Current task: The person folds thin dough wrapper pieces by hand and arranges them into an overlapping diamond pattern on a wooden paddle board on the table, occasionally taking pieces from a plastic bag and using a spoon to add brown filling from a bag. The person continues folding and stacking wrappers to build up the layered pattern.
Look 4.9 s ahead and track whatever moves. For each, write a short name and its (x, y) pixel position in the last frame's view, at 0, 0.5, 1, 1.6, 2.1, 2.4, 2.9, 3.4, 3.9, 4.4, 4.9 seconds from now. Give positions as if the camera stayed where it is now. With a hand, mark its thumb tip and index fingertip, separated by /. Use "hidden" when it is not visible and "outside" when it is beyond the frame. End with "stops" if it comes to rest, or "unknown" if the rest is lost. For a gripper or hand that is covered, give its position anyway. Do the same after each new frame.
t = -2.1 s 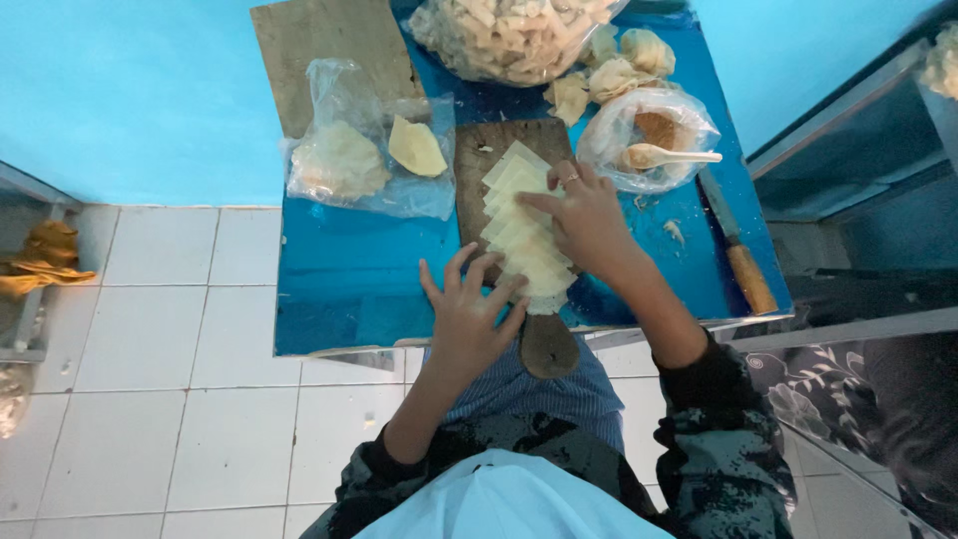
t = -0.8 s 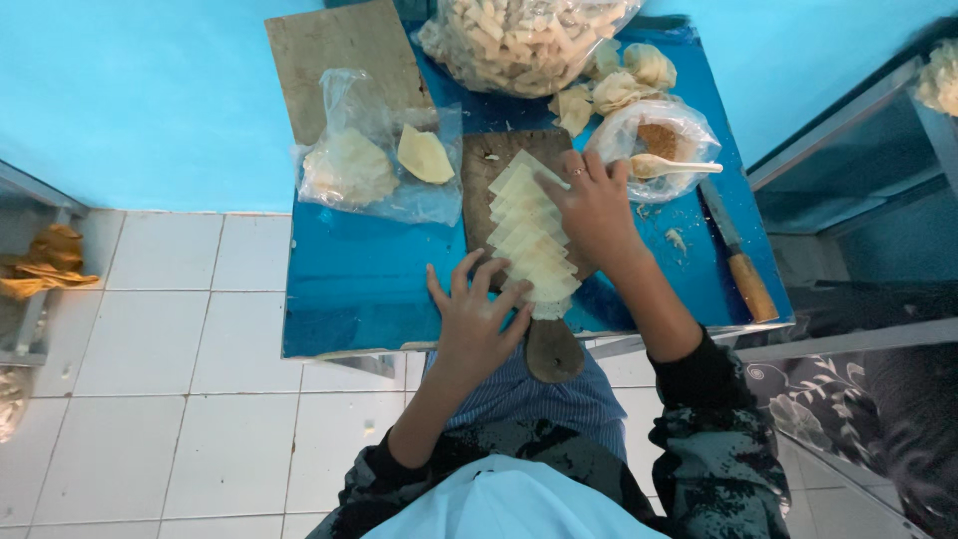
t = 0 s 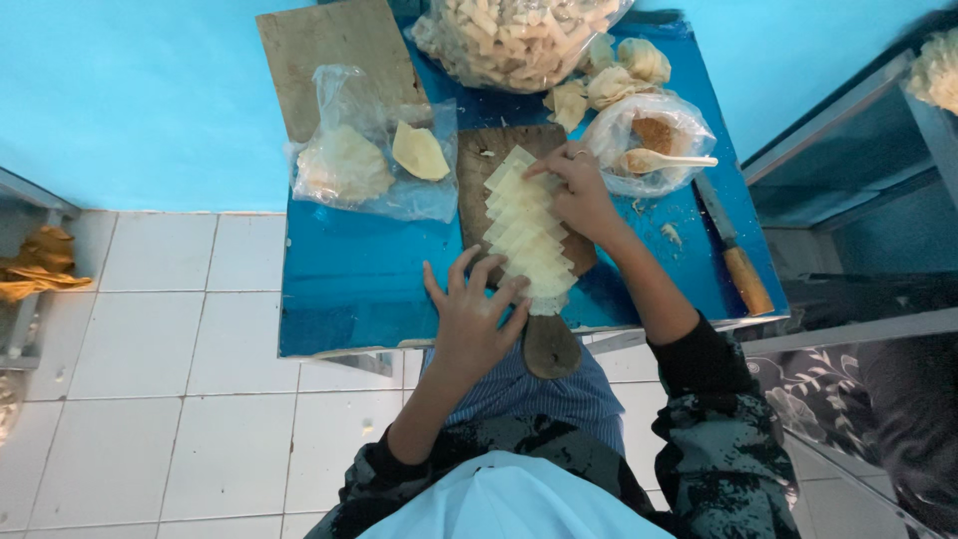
white plastic spoon: (663, 160) (663, 160) (663, 160) (663, 160) (663, 160) (663, 160) (663, 160) (663, 160) (662, 155) (669, 138) (674, 130)
right hand: (564, 194)/(527, 169) (554, 191)/(524, 161) (550, 174)/(519, 144) (656, 193)/(626, 158) (708, 285)/(684, 251) (700, 275)/(676, 248) (554, 185)/(522, 154) (608, 160)/(594, 133) (689, 160)/(705, 139) (693, 135)/(711, 111) (691, 129)/(706, 100)

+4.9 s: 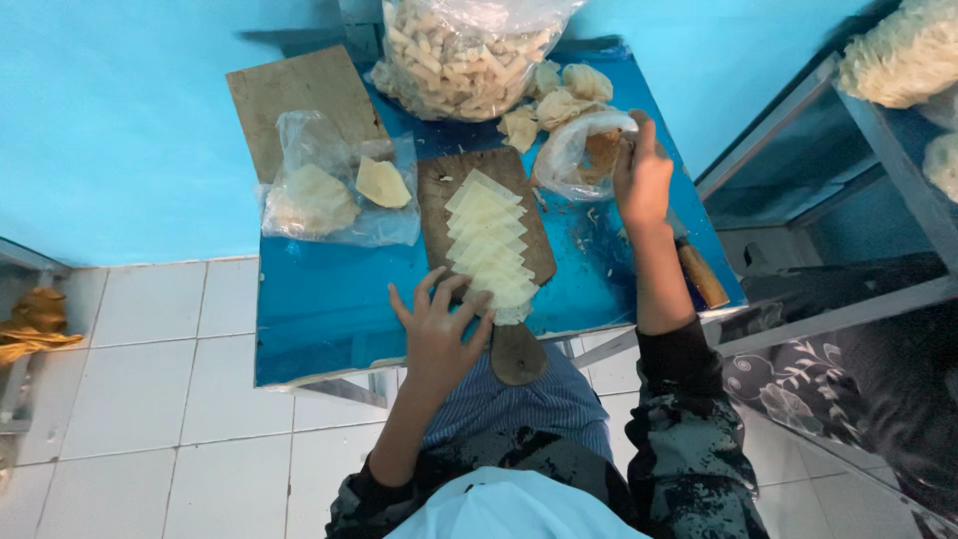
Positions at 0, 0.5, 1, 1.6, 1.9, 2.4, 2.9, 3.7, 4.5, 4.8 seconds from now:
white plastic spoon: (611, 142) (617, 144) (621, 148) (630, 151) (624, 154) (617, 158) (535, 292) (628, 161) (597, 161) (597, 161)
left hand: (490, 314)/(487, 300) (489, 317)/(486, 301) (487, 316)/(484, 300) (479, 314)/(478, 297) (473, 320)/(459, 307) (487, 321)/(466, 308) (481, 309)/(472, 312) (500, 310)/(497, 304) stops
right hand: (627, 139)/(635, 113) (634, 141)/(641, 111) (650, 149)/(652, 113) (674, 143)/(689, 123) (661, 145)/(671, 125) (666, 155)/(688, 143) (580, 280)/(597, 264) (649, 159)/(665, 136) (528, 310)/(546, 281) (521, 303)/(541, 274)

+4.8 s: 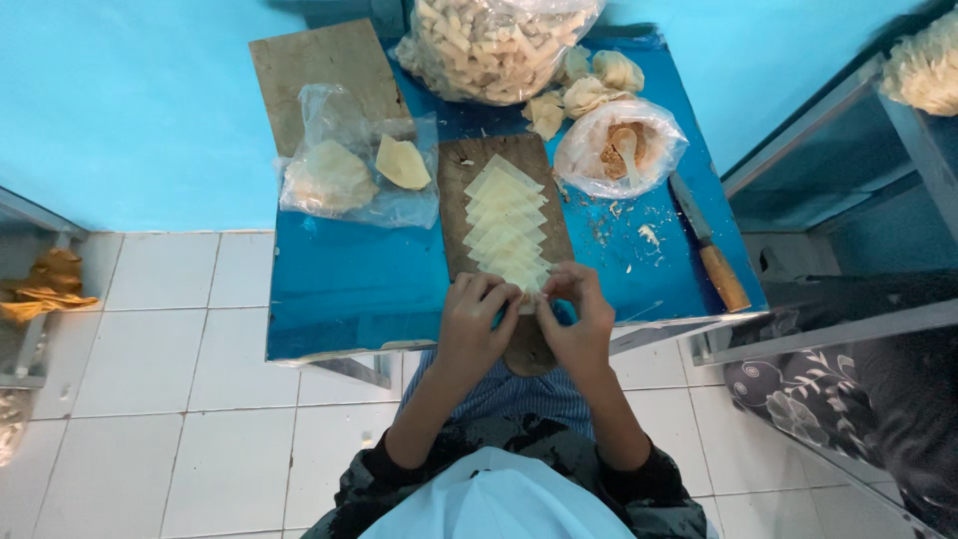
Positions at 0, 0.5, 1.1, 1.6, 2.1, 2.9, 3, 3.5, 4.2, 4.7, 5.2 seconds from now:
thin pale dough wrapper: (527, 293) (522, 293) (524, 293) (522, 292) (522, 292) (523, 286) (521, 285) (520, 282) (518, 272) (515, 264) (513, 260)
left hand: (515, 303)/(513, 293) (514, 305)/(514, 290) (514, 302)/(512, 282) (513, 304)/(514, 282) (512, 314)/(514, 298) (510, 294)/(515, 282) (510, 296)/(515, 287) (516, 293)/(515, 285) (513, 289)/(512, 274) (510, 283)/(509, 271) (507, 281)/(508, 266)
right hand: (537, 294)/(560, 266) (530, 314)/(552, 279) (533, 301)/(563, 270) (526, 302)/(554, 274) (535, 312)/(546, 285) (531, 290)/(545, 249) (531, 292)/(540, 253) (531, 288)/(531, 249) (530, 288)/(527, 257) stops

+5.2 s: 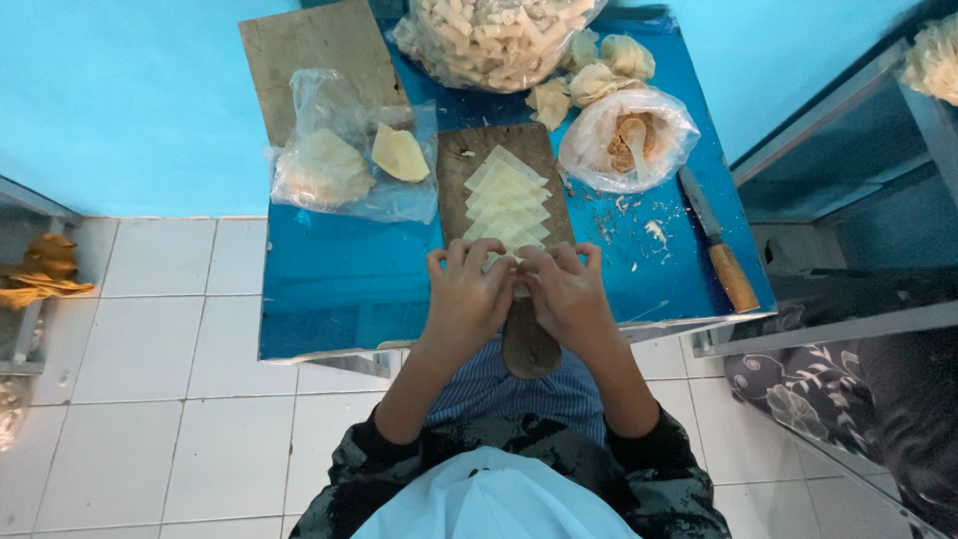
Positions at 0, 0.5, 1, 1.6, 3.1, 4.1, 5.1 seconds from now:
white plastic spoon: (638, 145) (638, 145) (638, 145) (638, 145) (653, 137) (651, 143) (547, 269)
thin pale dough wrapper: (515, 260) (509, 255) (529, 277) hidden hidden hidden hidden
left hand: (508, 282)/(509, 266) (504, 271)/(505, 244) (523, 293)/(514, 239) (490, 268)/(466, 228) (496, 274)/(476, 236) (491, 299)/(468, 293) (496, 281)/(486, 283)
right hand: (529, 282)/(525, 256) (529, 279)/(522, 254) (541, 278)/(565, 233) (600, 228)/(561, 163) (686, 129)/(703, 108) (701, 138)/(722, 121) (600, 272)/(619, 263)

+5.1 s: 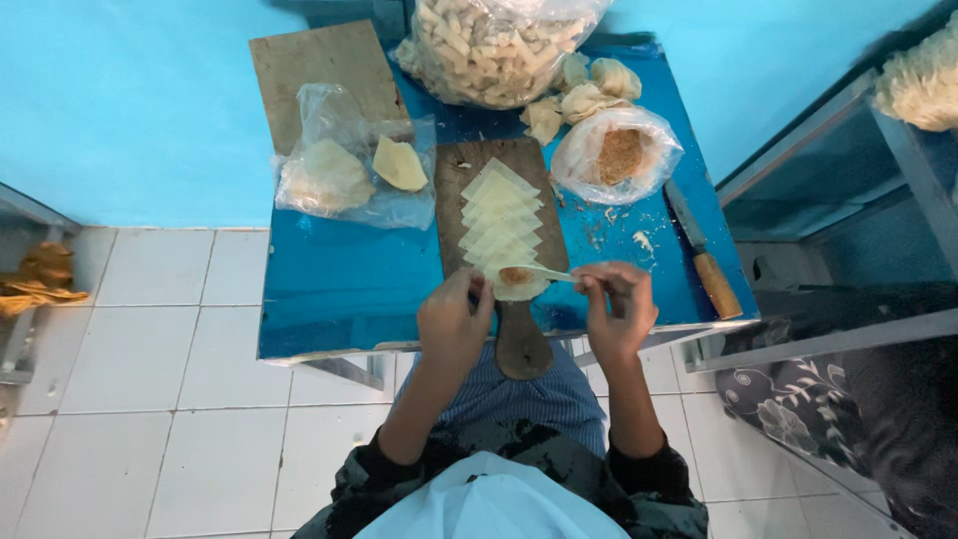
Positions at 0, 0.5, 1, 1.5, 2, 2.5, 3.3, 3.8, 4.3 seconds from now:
white plastic spoon: (539, 273) (543, 278) (651, 166) (634, 173) stops
left hand: (490, 284)/(480, 286) (502, 284)/(492, 279) (505, 287)/(502, 282) (508, 293)/(502, 282) (504, 294)/(499, 279) (508, 302)/(501, 287) (504, 283)/(507, 276) stops
right hand: (589, 276)/(607, 267) (592, 295)/(599, 302) (671, 176)/(693, 150) (531, 291)/(559, 272) (518, 293)/(529, 281) (526, 294)/(532, 279) (523, 277)/(528, 243) (530, 289)/(532, 273) (532, 290)/(535, 272)

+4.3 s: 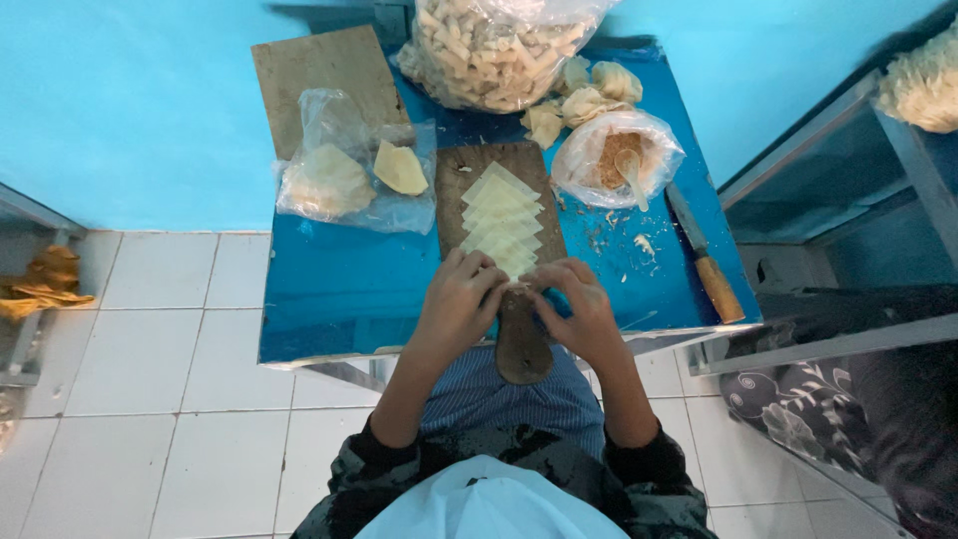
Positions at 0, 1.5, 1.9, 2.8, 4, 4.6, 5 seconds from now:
thin pale dough wrapper: (515, 275) (505, 267) (504, 265) (501, 257) (521, 282) (576, 7) hidden
left hand: (502, 290)/(500, 282) (501, 278)/(496, 269) (497, 283)/(497, 275) (495, 274)/(496, 263) (518, 284)/(494, 240) (486, 266)/(463, 235) (488, 269)/(466, 238)
right hand: (531, 295)/(535, 276) (517, 283)/(510, 246) (515, 279)/(510, 238) (512, 273)/(510, 249) (526, 290)/(536, 225) (618, 56)/outside (632, 154)/(646, 125)

